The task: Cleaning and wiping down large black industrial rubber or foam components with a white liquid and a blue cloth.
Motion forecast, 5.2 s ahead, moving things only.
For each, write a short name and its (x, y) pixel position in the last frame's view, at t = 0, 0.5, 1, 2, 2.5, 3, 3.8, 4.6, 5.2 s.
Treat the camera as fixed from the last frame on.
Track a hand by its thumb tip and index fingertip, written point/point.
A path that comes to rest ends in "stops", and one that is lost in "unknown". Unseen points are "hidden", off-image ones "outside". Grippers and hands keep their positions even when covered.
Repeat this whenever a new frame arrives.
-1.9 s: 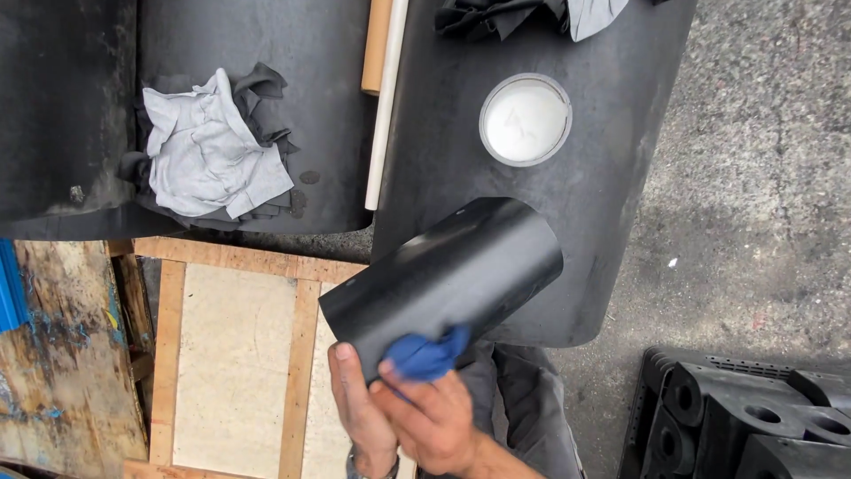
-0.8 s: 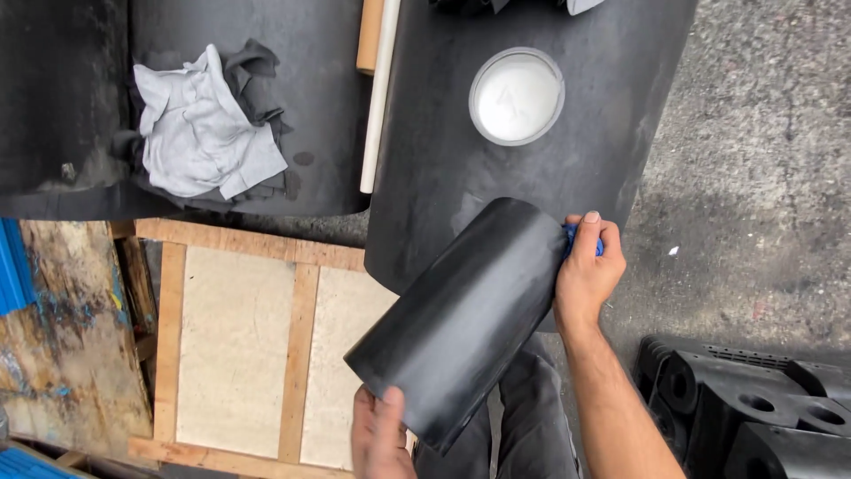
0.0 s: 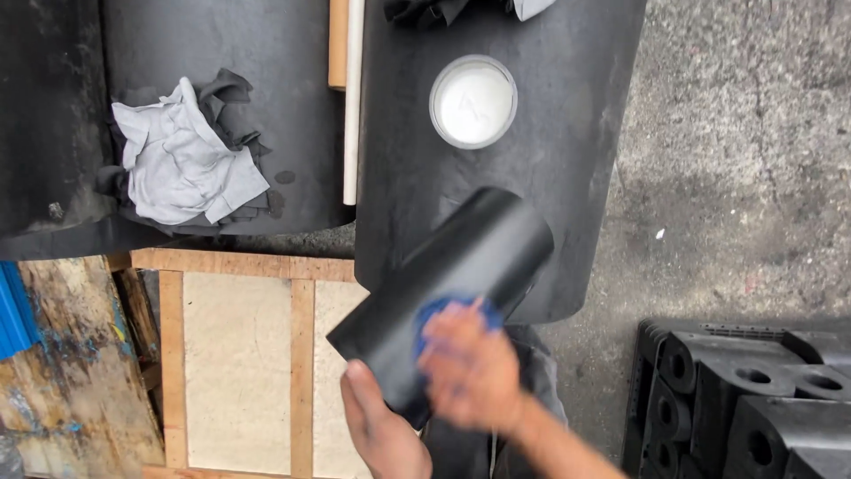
black D-shaped rubber fender: (439, 299) (421, 325) (423, 301) (429, 298) (412, 312) (439, 327) (434, 326) (464, 323) (460, 311)
blue wiping cloth: (455, 317) (511, 254) (516, 220) (428, 315) (509, 233) (532, 366) (418, 282) (548, 411) (454, 375)
left hand: (357, 381)/(367, 366) (322, 365)/(357, 356) (328, 364)/(364, 352) (325, 373)/(371, 352) (361, 369)/(367, 353) (487, 385)/(447, 340) (482, 367)/(402, 318) (460, 350)/(397, 308) (405, 348)/(405, 306)
right hand: (448, 364)/(439, 347) (468, 304)/(468, 283) (485, 259)/(488, 245) (409, 353)/(401, 333) (497, 254)/(497, 242) (558, 338)/(547, 329) (414, 279)/(433, 263) (536, 388)/(552, 379) (456, 394)/(452, 377)

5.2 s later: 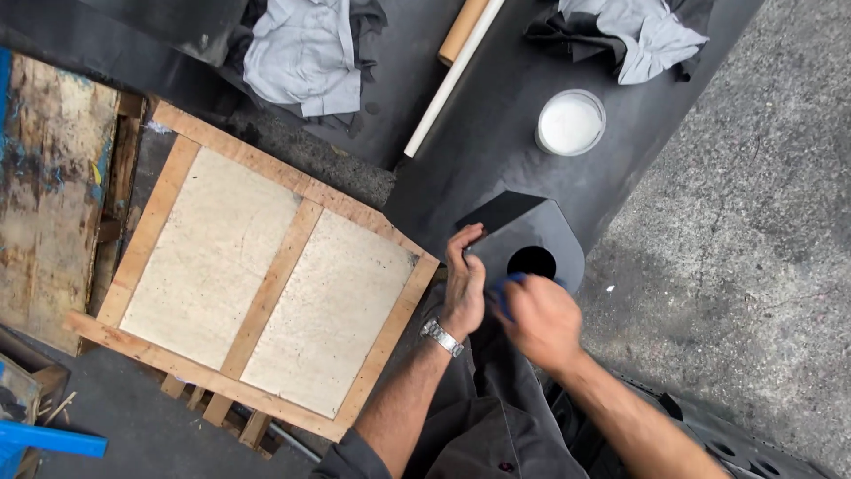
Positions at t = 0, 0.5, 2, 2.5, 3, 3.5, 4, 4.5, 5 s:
black D-shaped rubber fender: (524, 250) (528, 252) (518, 263) (527, 263) (518, 263) (515, 257) (475, 228) (531, 267) (565, 238)
blue wiping cloth: (505, 293) (480, 272) (505, 297) (555, 309) (532, 299) (594, 304) (531, 297) (591, 360) (530, 310)
left hand: (476, 261)/(474, 236) (524, 320)/(476, 240) (496, 276)/(497, 235) (499, 245)/(502, 225) (492, 247)/(497, 229) (498, 258)/(486, 235) (504, 265)/(473, 239) (466, 207)/(467, 220) (553, 252)/(558, 224)
right hand: (497, 309)/(508, 291) (485, 265)/(499, 251) (479, 323)/(480, 302) (539, 300)/(557, 290) (528, 305)/(543, 292) (584, 288)/(598, 290) (537, 274)/(528, 274) (586, 331)/(590, 323) (536, 286)/(542, 273)

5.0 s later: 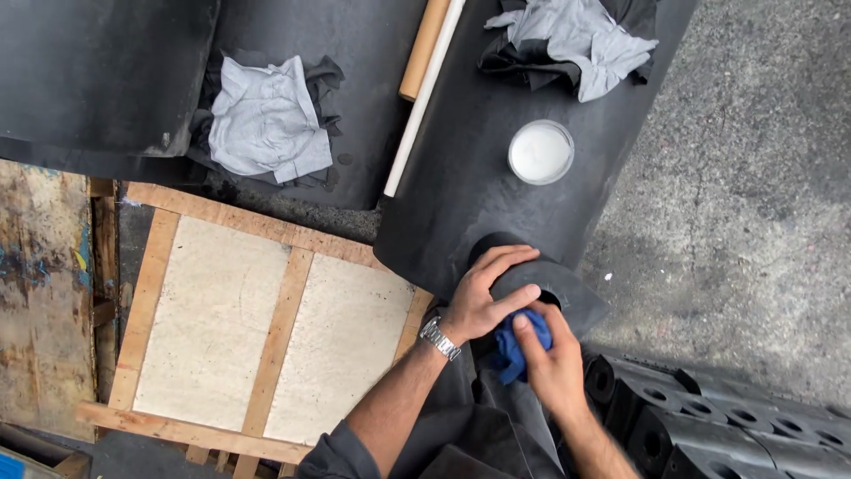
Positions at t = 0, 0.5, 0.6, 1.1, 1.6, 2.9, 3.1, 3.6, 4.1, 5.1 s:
black D-shaped rubber fender: (539, 286) (547, 299) (546, 294) (526, 290) (514, 288) (518, 296) (517, 299) (495, 279) (512, 293) (449, 299)
blue wiping cloth: (520, 343) (644, 326) (653, 299) (546, 315) (550, 302) (482, 320) (457, 326) (511, 263) (538, 272) (479, 240)
left hand: (532, 289)/(532, 256) (531, 301)/(508, 249) (522, 296)/(496, 251) (504, 272)/(509, 229) (498, 271)/(501, 230) (500, 275)/(514, 238) (506, 277)/(516, 240) (495, 292)/(456, 249) (482, 280)/(463, 236) (480, 329)/(458, 226)
right hand: (522, 320)/(525, 303) (691, 292)/(663, 291) (686, 289)/(680, 272) (534, 321)/(558, 304) (536, 302)/(561, 305) (468, 342)/(488, 333) (467, 347)/(485, 339) (500, 273)/(522, 265) (522, 277)/(545, 274) (458, 244)/(478, 239)

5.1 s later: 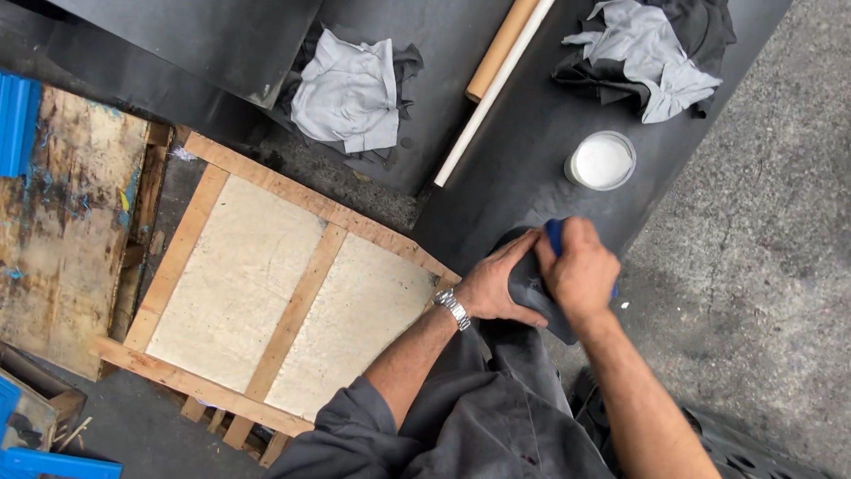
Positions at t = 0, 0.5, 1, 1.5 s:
black D-shaped rubber fender: (535, 282) (545, 267) (547, 262) (552, 269)
blue wiping cloth: (556, 237) (533, 235) (539, 231) (640, 250)
left hand: (541, 320)/(534, 221) (536, 302)/(520, 222) stops
right hand: (534, 237)/(555, 235) (526, 244)/(544, 235) (528, 243)/(546, 230) (627, 242)/(648, 247)

